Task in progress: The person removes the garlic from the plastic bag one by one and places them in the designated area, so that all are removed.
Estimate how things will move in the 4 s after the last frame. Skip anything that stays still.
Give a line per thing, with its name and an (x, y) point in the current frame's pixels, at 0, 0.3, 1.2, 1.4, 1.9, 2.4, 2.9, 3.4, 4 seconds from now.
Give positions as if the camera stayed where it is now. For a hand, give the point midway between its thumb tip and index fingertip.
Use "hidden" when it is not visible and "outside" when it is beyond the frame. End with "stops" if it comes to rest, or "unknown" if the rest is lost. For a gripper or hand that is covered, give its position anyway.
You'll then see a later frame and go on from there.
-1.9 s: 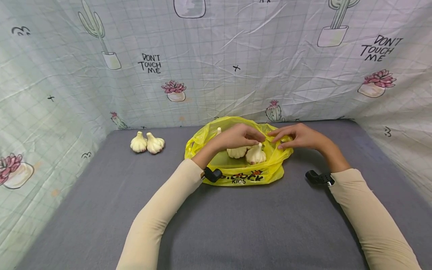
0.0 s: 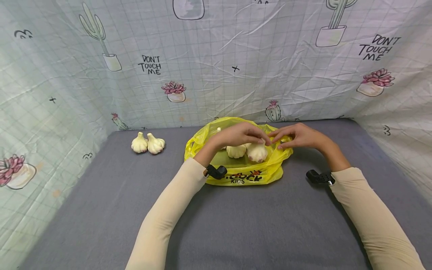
white garlic bulb: (257, 151) (253, 145) (236, 130) (231, 130) (217, 133) (206, 134) (196, 138) (187, 145) (171, 147)
left hand: (266, 143) (260, 134) (241, 118) (235, 119) (221, 124) (208, 125) (197, 130) (188, 135) (170, 138)

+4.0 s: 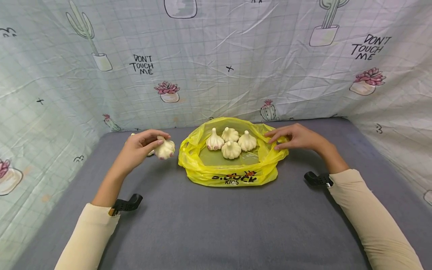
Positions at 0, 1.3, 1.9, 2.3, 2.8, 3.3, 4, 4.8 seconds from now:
white garlic bulb: (165, 149) (130, 149) (116, 150) (111, 150) (110, 150) (111, 148) (115, 150) (117, 148)
left hand: (164, 139) (124, 140) (112, 142) (105, 142) (107, 142) (107, 140) (111, 142) (114, 141)

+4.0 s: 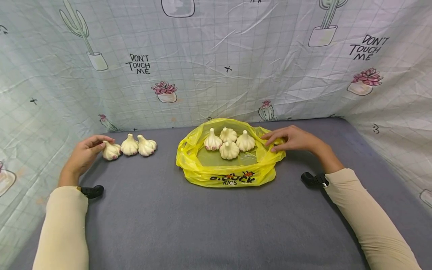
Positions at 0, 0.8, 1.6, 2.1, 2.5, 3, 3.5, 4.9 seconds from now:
left hand: (107, 143) (110, 142) (129, 126) (174, 131) (199, 133) (220, 135) (229, 142) (232, 147)

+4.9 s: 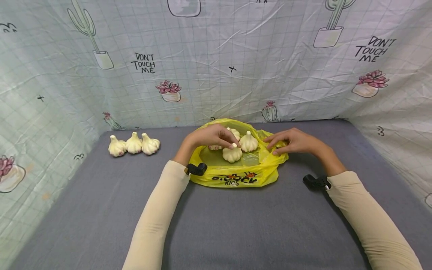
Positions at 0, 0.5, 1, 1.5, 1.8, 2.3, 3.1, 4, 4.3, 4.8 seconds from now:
white garlic bulb: (232, 153) (216, 150) (198, 152) (187, 157) (179, 158) (165, 163) (136, 171) (119, 169) (117, 168) (110, 167)
left hand: (235, 147) (219, 139) (201, 140) (185, 146) (178, 147) (162, 153) (132, 160) (112, 159) (111, 158) (104, 157)

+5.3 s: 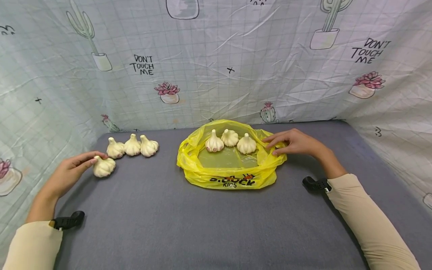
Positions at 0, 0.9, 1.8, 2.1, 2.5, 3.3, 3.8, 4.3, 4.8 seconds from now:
left hand: (98, 159) (97, 141) (149, 142) (164, 144) (177, 143) (194, 139) (200, 135) (207, 132) (214, 128)

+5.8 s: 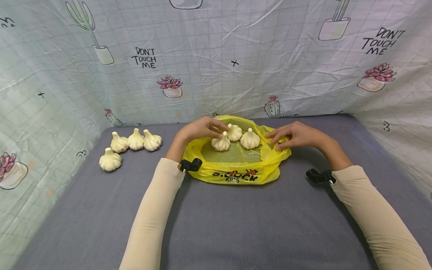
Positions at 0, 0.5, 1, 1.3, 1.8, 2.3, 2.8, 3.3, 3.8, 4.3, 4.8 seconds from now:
white garlic bulb: (221, 143) (219, 147) (220, 148) (220, 146) (217, 148) (210, 151) (203, 153) (199, 153) (193, 153) (186, 155) (179, 158)
left hand: (224, 134) (224, 141) (226, 141) (225, 139) (222, 141) (215, 142) (208, 144) (203, 145) (197, 145) (190, 147) (182, 148)

